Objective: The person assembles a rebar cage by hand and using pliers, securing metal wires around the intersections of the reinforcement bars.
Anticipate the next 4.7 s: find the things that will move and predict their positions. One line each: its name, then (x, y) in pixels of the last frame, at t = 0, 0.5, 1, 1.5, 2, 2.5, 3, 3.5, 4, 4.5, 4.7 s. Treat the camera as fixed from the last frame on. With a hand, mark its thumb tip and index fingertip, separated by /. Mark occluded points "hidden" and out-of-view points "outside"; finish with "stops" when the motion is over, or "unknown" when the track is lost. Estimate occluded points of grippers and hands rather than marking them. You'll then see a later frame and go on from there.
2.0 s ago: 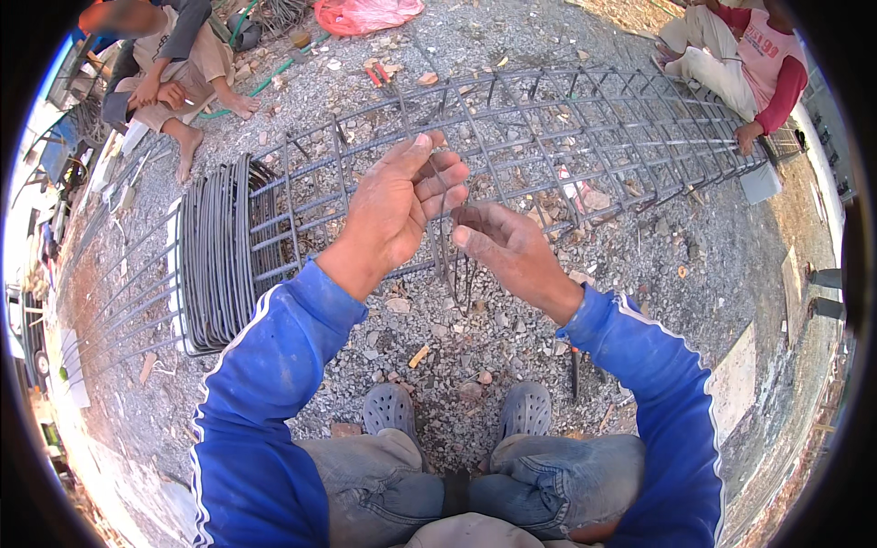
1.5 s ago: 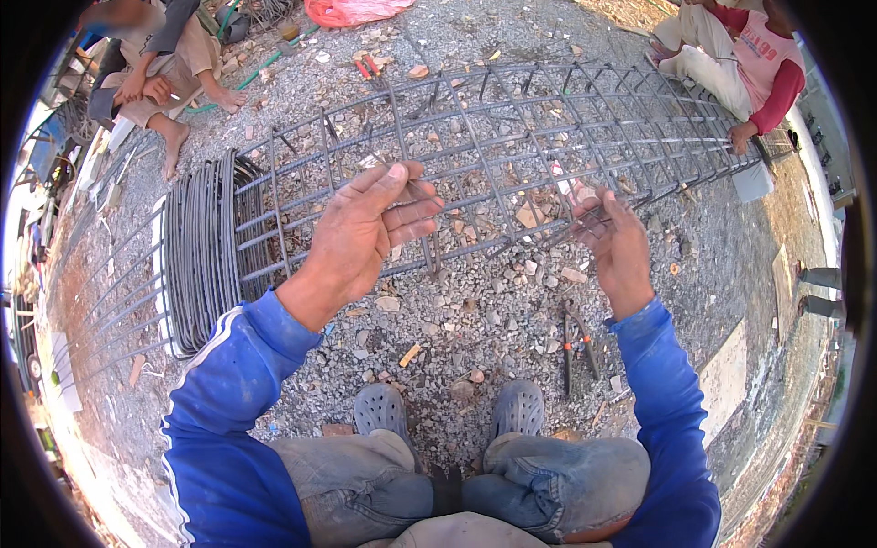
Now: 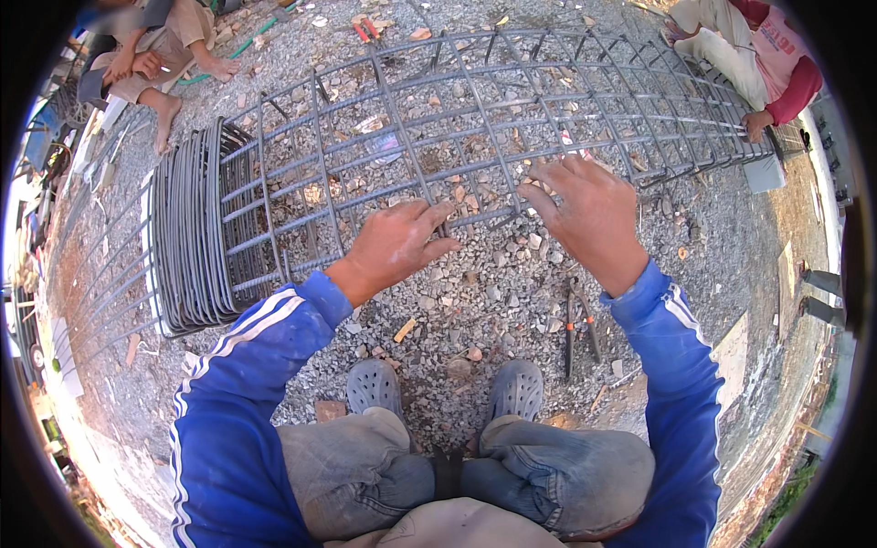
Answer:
thin dark tie wire: (486, 208) (452, 234) (451, 248) (440, 248) (436, 234) (443, 232) (439, 236) (437, 227) (443, 227) (453, 242) (447, 257)
left hand: (455, 249)/(450, 207) (445, 265)/(438, 253) (454, 266)/(453, 278) (441, 236)/(436, 259) (428, 218)/(417, 238) (437, 220)/(427, 235) (423, 242)/(413, 255) (424, 216)/(415, 215) (455, 209)/(433, 242) (447, 213)/(434, 245) (450, 231)/(432, 247)
right hand: (530, 193)/(543, 182) (480, 209)/(486, 201) (459, 227)/(468, 225) (441, 245)/(459, 229) (447, 242)/(463, 218) (445, 244)/(462, 235) (443, 242)/(463, 238) (443, 233)/(462, 239) (441, 242)/(462, 242) (453, 254)/(468, 256) (444, 279)/(451, 278)

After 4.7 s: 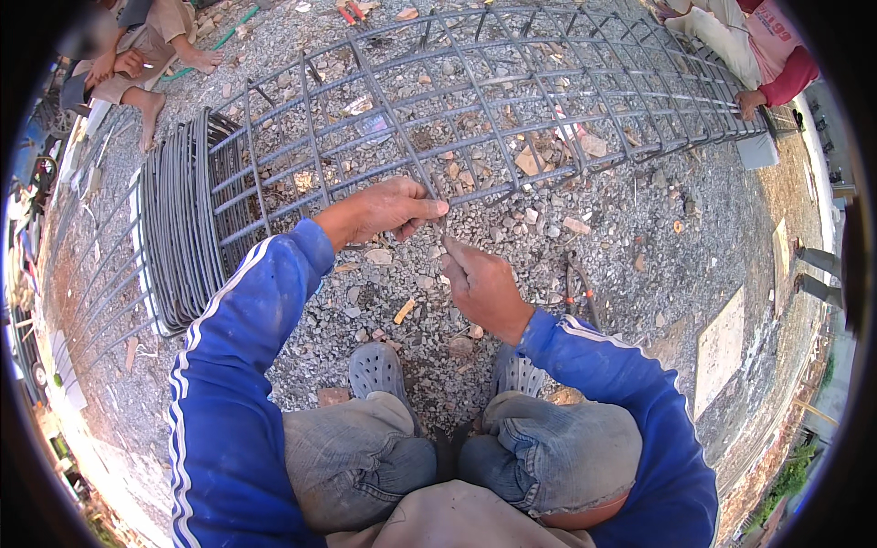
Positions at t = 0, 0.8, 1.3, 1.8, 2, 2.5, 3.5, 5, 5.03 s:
black pliers with orange bands: (577, 288) (577, 288) (569, 291) (575, 302) (568, 313) (561, 307) (474, 275) (468, 269) (467, 268)
thin dark tie wire: (445, 234) (440, 227) (431, 215) (437, 222) (441, 218) (443, 217) (515, 315) (462, 313) (460, 319)
left hand: (447, 208)/(429, 225) (440, 186)/(413, 222) (414, 185)/(409, 177) (442, 167)/(443, 216) (450, 169)/(438, 216) (449, 165)/(453, 205) (463, 160)/(469, 186) stops
right hand: (444, 256)/(450, 255) (441, 251)/(448, 260) (560, 288)/(583, 260) (574, 330)/(589, 307) (579, 314)/(587, 306) (554, 315)/(572, 311) (471, 281)/(482, 268) (476, 291)/(487, 255) (475, 292)/(487, 257)

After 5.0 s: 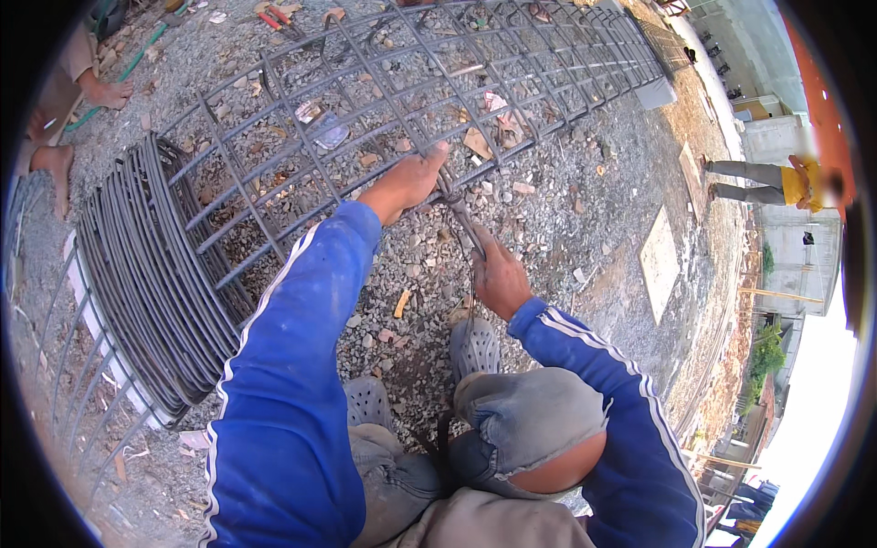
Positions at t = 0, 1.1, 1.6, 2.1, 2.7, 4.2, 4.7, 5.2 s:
black pliers with orange bands: (473, 237) (477, 258) (501, 254) (488, 252) (454, 263) (525, 194) (503, 133) (507, 250)
thin dark tie wire: (471, 285) hidden hidden hidden hidden (555, 256) (470, 118) (481, 178)
left hand: (444, 145)/(435, 171) (457, 203)/(476, 222) (490, 191)/(494, 212) (388, 164)/(411, 172) (380, 168)/(397, 183) (487, 159)/(502, 170) (459, 142)/(484, 134) (476, 195)/(507, 186)
right hand: (477, 258)/(479, 225) (489, 310)/(486, 278) (506, 299)/(513, 262) (493, 291)/(500, 277) (463, 289)/(465, 269) (590, 213)/(572, 172) (555, 85)/(519, 70) (521, 304)/(529, 304)

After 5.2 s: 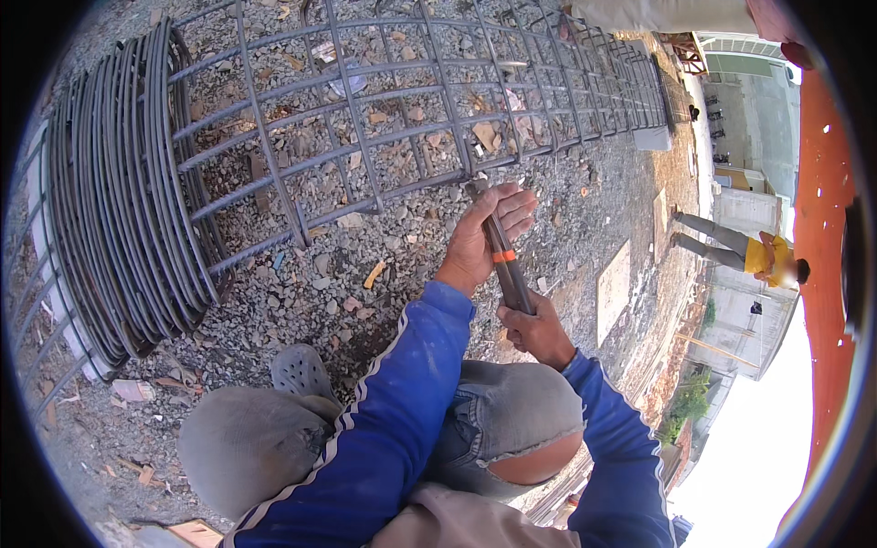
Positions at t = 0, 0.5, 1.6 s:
thin dark tie wire: (498, 174) (488, 231) (485, 227)
left hand: (491, 190)/(518, 189) (492, 208)/(507, 207) (486, 206)/(490, 209)
right hand: (504, 306)/(509, 307) (472, 300)/(481, 312) (508, 262)/(510, 247)

